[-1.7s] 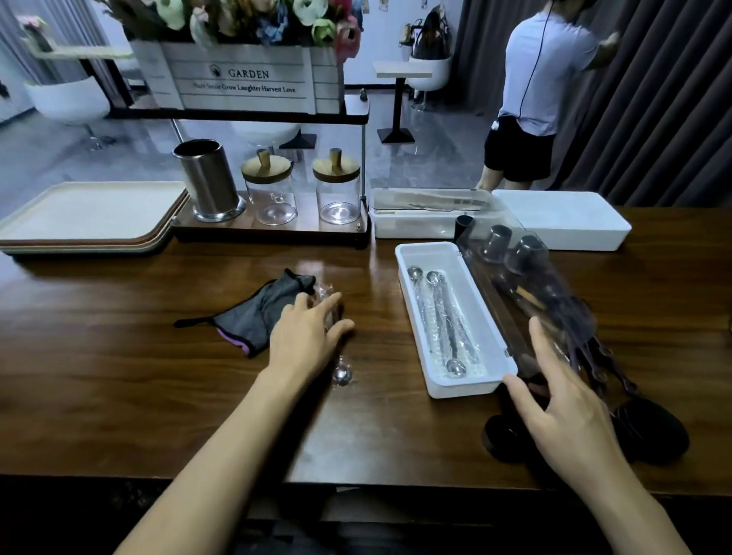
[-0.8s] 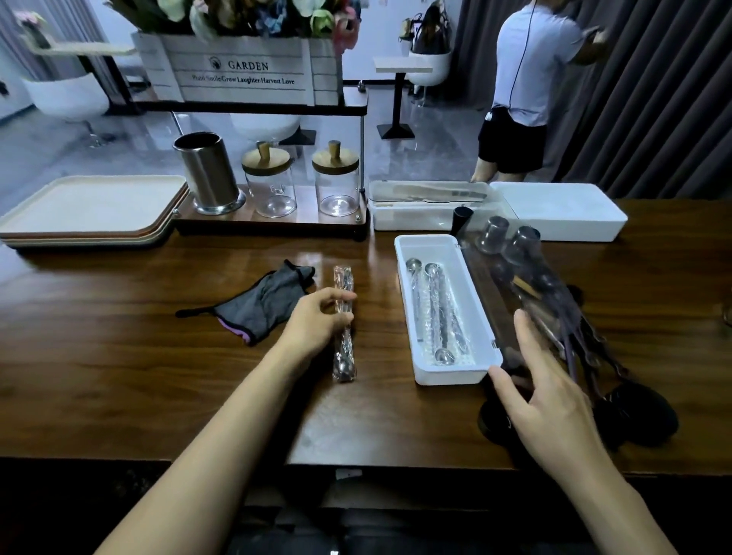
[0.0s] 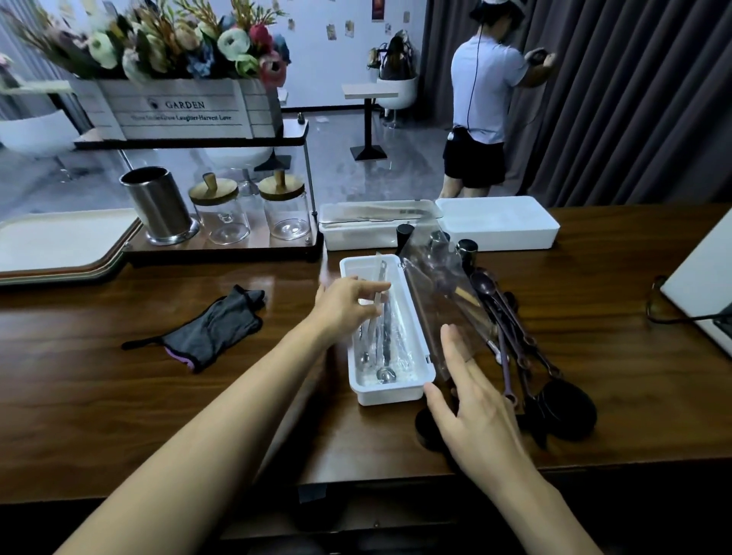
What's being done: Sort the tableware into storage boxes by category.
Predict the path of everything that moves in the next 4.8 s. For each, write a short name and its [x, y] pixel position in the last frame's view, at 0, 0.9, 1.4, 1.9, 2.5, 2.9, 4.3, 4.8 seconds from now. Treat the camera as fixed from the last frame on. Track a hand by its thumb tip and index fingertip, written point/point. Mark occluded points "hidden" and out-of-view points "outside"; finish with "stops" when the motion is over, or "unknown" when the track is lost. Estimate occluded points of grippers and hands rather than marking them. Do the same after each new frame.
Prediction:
plastic-wrapped metal spoon: [368, 326] [354, 336] hidden hidden hidden hidden hidden hidden
white storage box with clear lid: [384, 330] [375, 329] [368, 333] [348, 326] [323, 302] [347, 261] [384, 196] [383, 195]
left hand: [384, 307]/[387, 282] [350, 290]/[335, 252] [323, 275]/[329, 241] [310, 294]/[317, 288] [296, 307]/[277, 281] [307, 280]/[277, 244] [355, 194]/[330, 182] [346, 204]/[318, 180]
right hand: [426, 382]/[449, 320] [429, 381]/[436, 312] [417, 391]/[375, 347] [354, 367]/[376, 336] [366, 312]/[385, 286] [400, 271]/[414, 241] [424, 192]/[431, 182] [423, 193]/[433, 176]

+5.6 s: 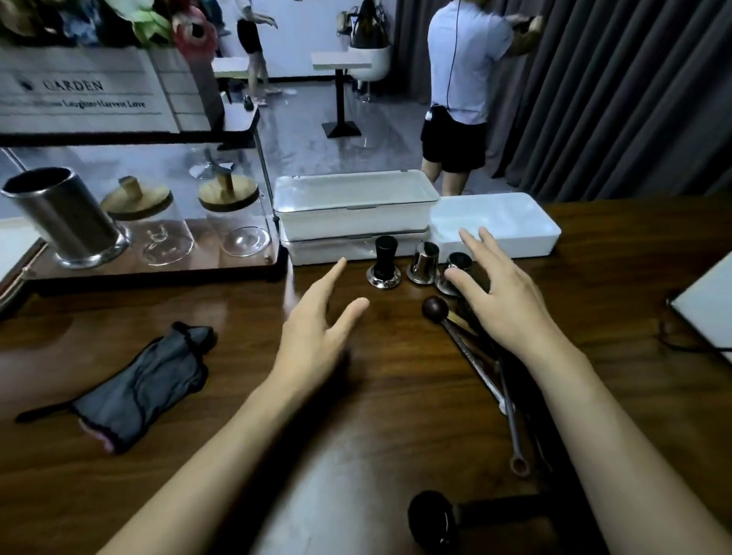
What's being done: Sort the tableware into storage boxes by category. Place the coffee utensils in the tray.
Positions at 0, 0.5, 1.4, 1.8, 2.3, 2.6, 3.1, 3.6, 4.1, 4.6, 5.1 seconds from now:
white compartment tray: [494, 223] [494, 223] [494, 223] [485, 222] [483, 225] [504, 230] [549, 190] [502, 229] [324, 363] [338, 401] [346, 387]
left hand: [366, 301]/[344, 257] [376, 349]/[358, 300] [535, 223]/[492, 185] [513, 228]/[465, 198] [483, 246]/[452, 208] [488, 245]/[458, 228] [518, 211]/[485, 209] [457, 252]/[417, 241] [235, 419]/[202, 355] [260, 453]/[237, 399] [360, 305]/[343, 261]
right hand: [451, 267]/[465, 225] [458, 327]/[467, 286] [531, 233]/[546, 213] [531, 233]/[555, 213] [534, 231]/[553, 217] [563, 239]/[580, 219] [618, 203]/[647, 177] [594, 255]/[632, 214] [400, 410]/[442, 348] [405, 440]/[442, 388] [404, 424]/[439, 355]

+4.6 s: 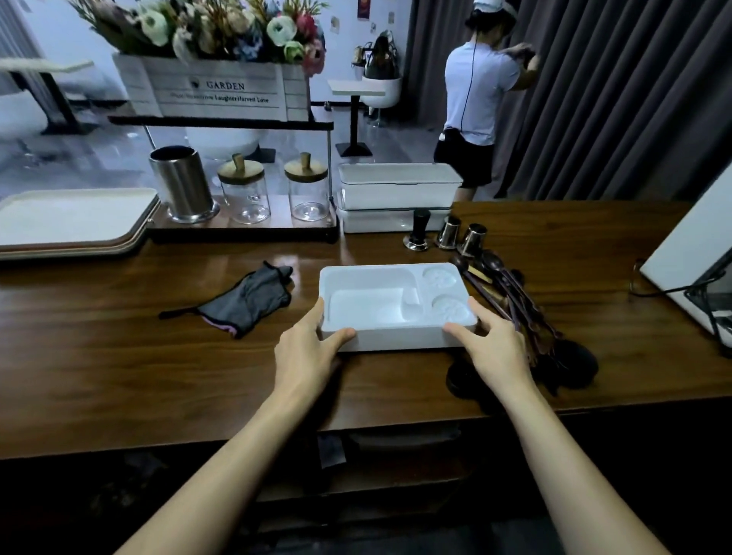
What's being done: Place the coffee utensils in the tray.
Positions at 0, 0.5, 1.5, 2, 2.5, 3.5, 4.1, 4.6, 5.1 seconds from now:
black-handled coffee tamper: [419, 230] [419, 230] [420, 231] [428, 232] [446, 256] stops
small steel cup: [448, 232] [448, 232] [448, 232] [448, 232] [448, 232] [448, 232] [450, 232] [443, 229] [404, 226]
left hand: [350, 324]/[331, 294] [412, 241]/[400, 212] [424, 221]/[423, 211] [429, 222]/[428, 207] [448, 247]/[449, 230] [452, 216]/[458, 202] [452, 230]/[455, 214] [444, 223]/[444, 211] [405, 221]/[403, 207]
right hand: [448, 320]/[470, 295] [445, 316]/[466, 281] stops

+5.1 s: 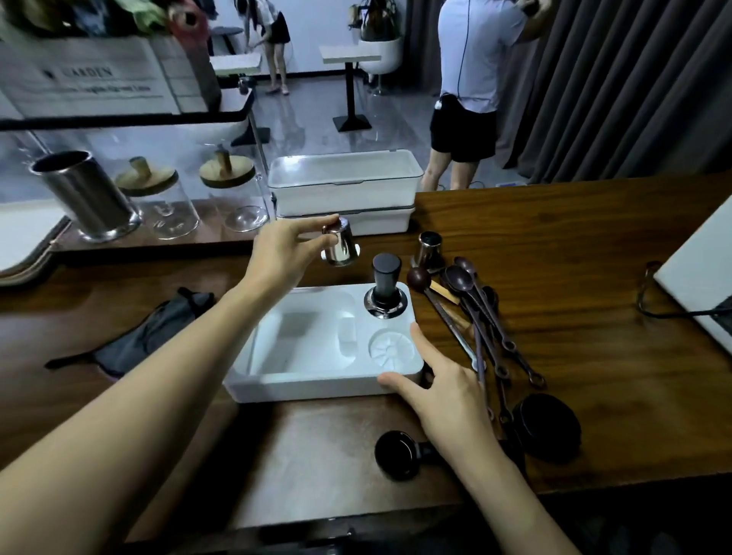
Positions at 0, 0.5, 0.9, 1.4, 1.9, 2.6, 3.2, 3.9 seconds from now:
small steel cup: [339, 241] [329, 290] [376, 335] [395, 345] [386, 336] [315, 310] [323, 313] [323, 313]
left hand: [336, 237]/[337, 217] [323, 287]/[324, 261] [371, 326]/[377, 300] [390, 339]/[393, 313] [374, 332]/[376, 306] [309, 304]/[306, 290] [319, 313]/[317, 288] [410, 243]/[417, 218]

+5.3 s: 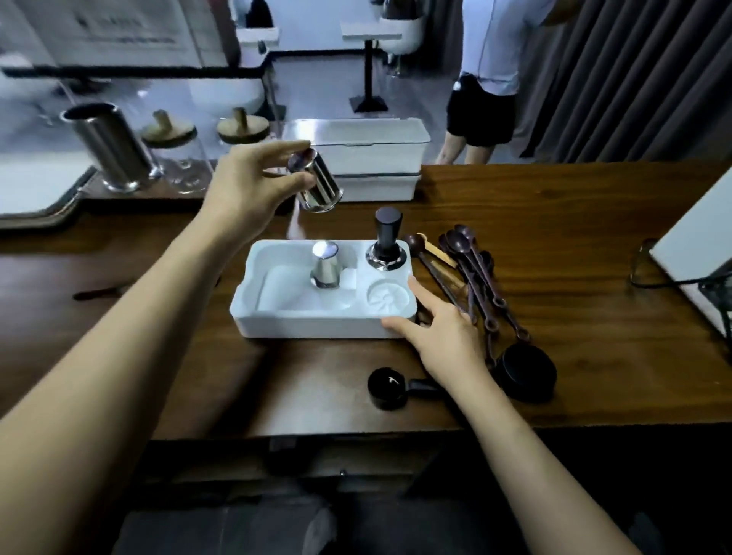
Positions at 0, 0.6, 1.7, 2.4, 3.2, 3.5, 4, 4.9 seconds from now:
small steel cup: [315, 181] [316, 287] [323, 287] stops
round black coffee distributor: [526, 371] [526, 371] [526, 371] [536, 361] [394, 285] stops
left hand: [314, 182]/[307, 143] [317, 302]/[323, 276] [443, 342]/[451, 322] [410, 319]/[417, 310] [334, 319]/[340, 308] [331, 328]/[341, 316] [327, 319]/[333, 308] [285, 307]/[255, 279]
right hand: [387, 312]/[412, 272] [390, 312]/[413, 272] [514, 350]/[521, 317] [521, 370]/[531, 325] [379, 299]/[391, 251] [375, 297]/[389, 257] [374, 295]/[398, 254] [373, 313]/[393, 268]

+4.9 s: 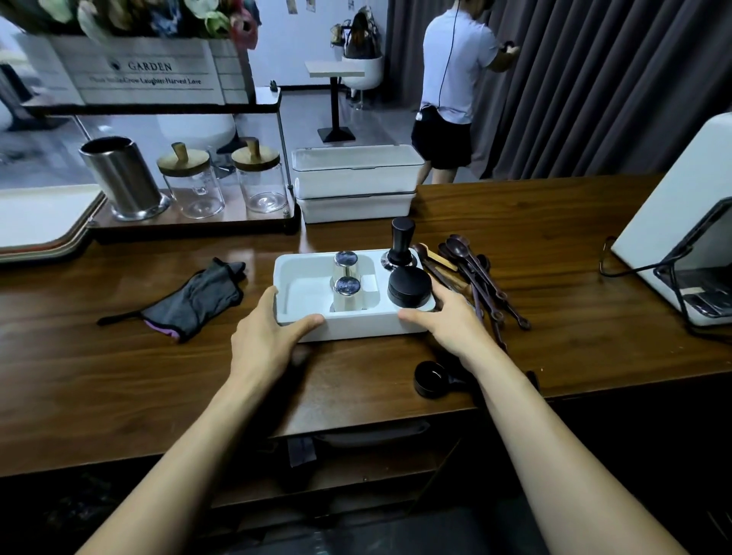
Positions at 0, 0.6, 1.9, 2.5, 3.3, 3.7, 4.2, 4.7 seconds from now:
white compartment tray: [352, 295] [406, 237] [355, 292] stops
black coffee scoop with tamper end: [451, 380] [451, 380] [451, 380] [451, 380] [412, 324] [338, 261] [337, 275] [332, 284]
left hand: [320, 312]/[286, 290] [377, 253]/[341, 237] [316, 314]/[276, 284] [390, 328]/[377, 289] [403, 333]/[413, 315] [329, 274]/[335, 251] [323, 284]/[335, 266] [322, 294]/[311, 265]
right hand: [399, 311]/[410, 272] [453, 249]/[458, 211] [400, 310]/[419, 269] [429, 312]/[440, 277] [478, 289]/[463, 276] [449, 285]/[439, 270] [424, 303]/[431, 273] [413, 315]/[425, 275]

